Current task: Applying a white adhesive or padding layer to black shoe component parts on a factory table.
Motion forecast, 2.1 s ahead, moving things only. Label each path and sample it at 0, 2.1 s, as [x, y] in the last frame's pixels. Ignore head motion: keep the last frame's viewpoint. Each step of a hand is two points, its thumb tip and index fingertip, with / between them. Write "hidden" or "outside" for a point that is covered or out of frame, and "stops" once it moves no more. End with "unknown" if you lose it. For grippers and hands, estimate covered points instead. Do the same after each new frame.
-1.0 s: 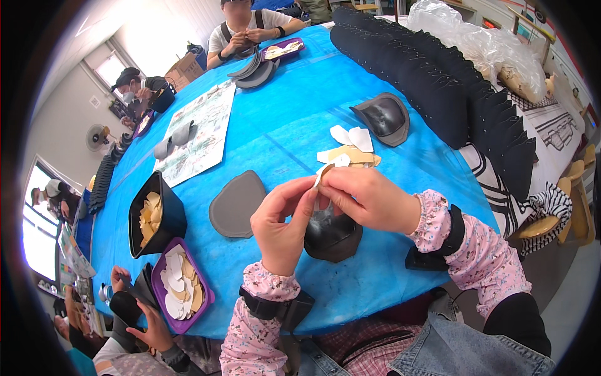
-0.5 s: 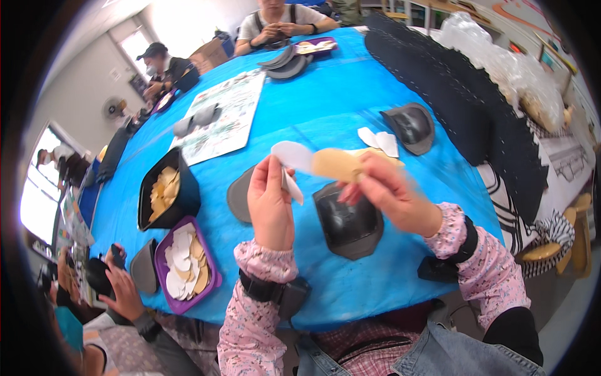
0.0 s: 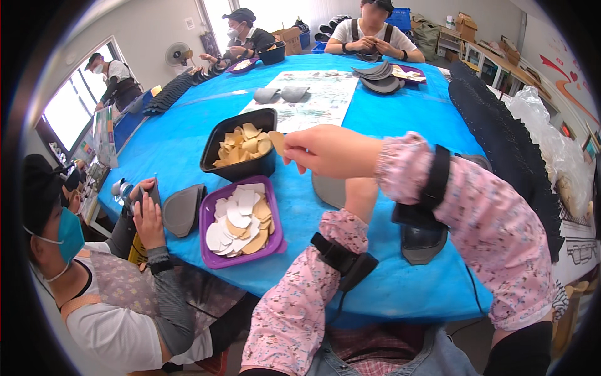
black molded toe cap: [424, 239] [419, 220]
left hand: [380, 149]/[376, 138] [404, 194]/[408, 178]
right hand: [289, 154]/[293, 160] [457, 191]/[457, 185]

